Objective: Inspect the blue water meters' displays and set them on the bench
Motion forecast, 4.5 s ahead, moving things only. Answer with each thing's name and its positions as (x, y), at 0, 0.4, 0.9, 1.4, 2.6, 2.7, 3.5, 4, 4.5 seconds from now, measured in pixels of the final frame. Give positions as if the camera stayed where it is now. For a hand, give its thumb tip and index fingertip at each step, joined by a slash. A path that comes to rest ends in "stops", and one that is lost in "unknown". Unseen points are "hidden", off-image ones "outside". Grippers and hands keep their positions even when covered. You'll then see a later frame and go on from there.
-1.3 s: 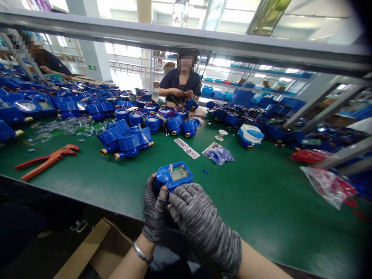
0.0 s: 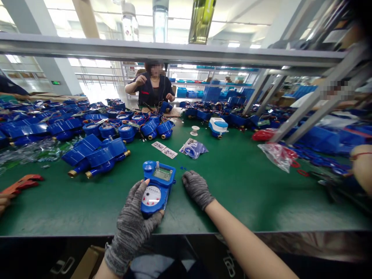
left hand: (156, 206)/(146, 181) (159, 206)/(147, 189) (158, 207)/(147, 191) (159, 207)/(147, 191) (159, 206)/(147, 191) (159, 206)/(147, 191) (159, 207)/(147, 191) (149, 202)/(145, 183) (146, 194)/(145, 177)
right hand: (186, 178)/(185, 179) (187, 177)/(186, 179) (188, 178)/(187, 179) (188, 176)/(187, 177) (177, 179)/(175, 180) (177, 181)/(175, 181) (172, 179)/(175, 187) (187, 169)/(187, 169) (192, 174)/(191, 175)

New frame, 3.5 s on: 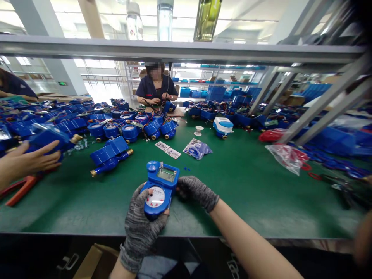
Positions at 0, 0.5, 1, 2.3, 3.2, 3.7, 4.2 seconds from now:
blue water meter with LCD and white dial: (160, 188) (157, 185) (156, 183) (164, 179) (164, 180) (164, 179) (164, 183)
left hand: (163, 208)/(150, 192) (153, 203)/(148, 183) (149, 195)/(148, 177) (152, 163)/(155, 161) (151, 164)/(155, 162) (151, 163)/(155, 161) (155, 200)/(146, 170)
right hand: (176, 179)/(179, 188) (191, 170)/(190, 169) (196, 175)/(195, 176) (185, 178)/(184, 179) (181, 177)/(182, 187) (180, 177)/(180, 187) (188, 174)/(187, 177)

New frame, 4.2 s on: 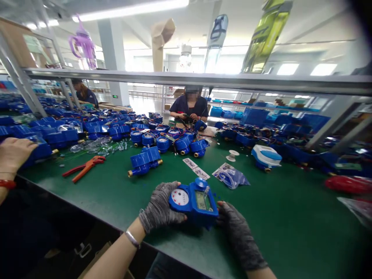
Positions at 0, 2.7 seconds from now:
right hand: (221, 202)/(219, 205) (230, 197)/(228, 196)

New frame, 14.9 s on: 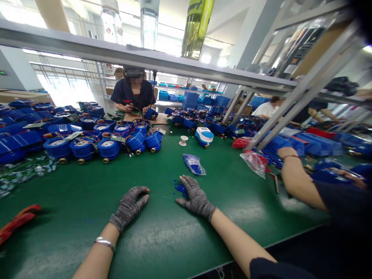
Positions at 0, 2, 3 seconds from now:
left hand: (147, 196)/(148, 191) (152, 187)/(150, 186) (152, 186)/(151, 184)
right hand: (179, 198)/(182, 178) (181, 172)/(179, 167) unknown

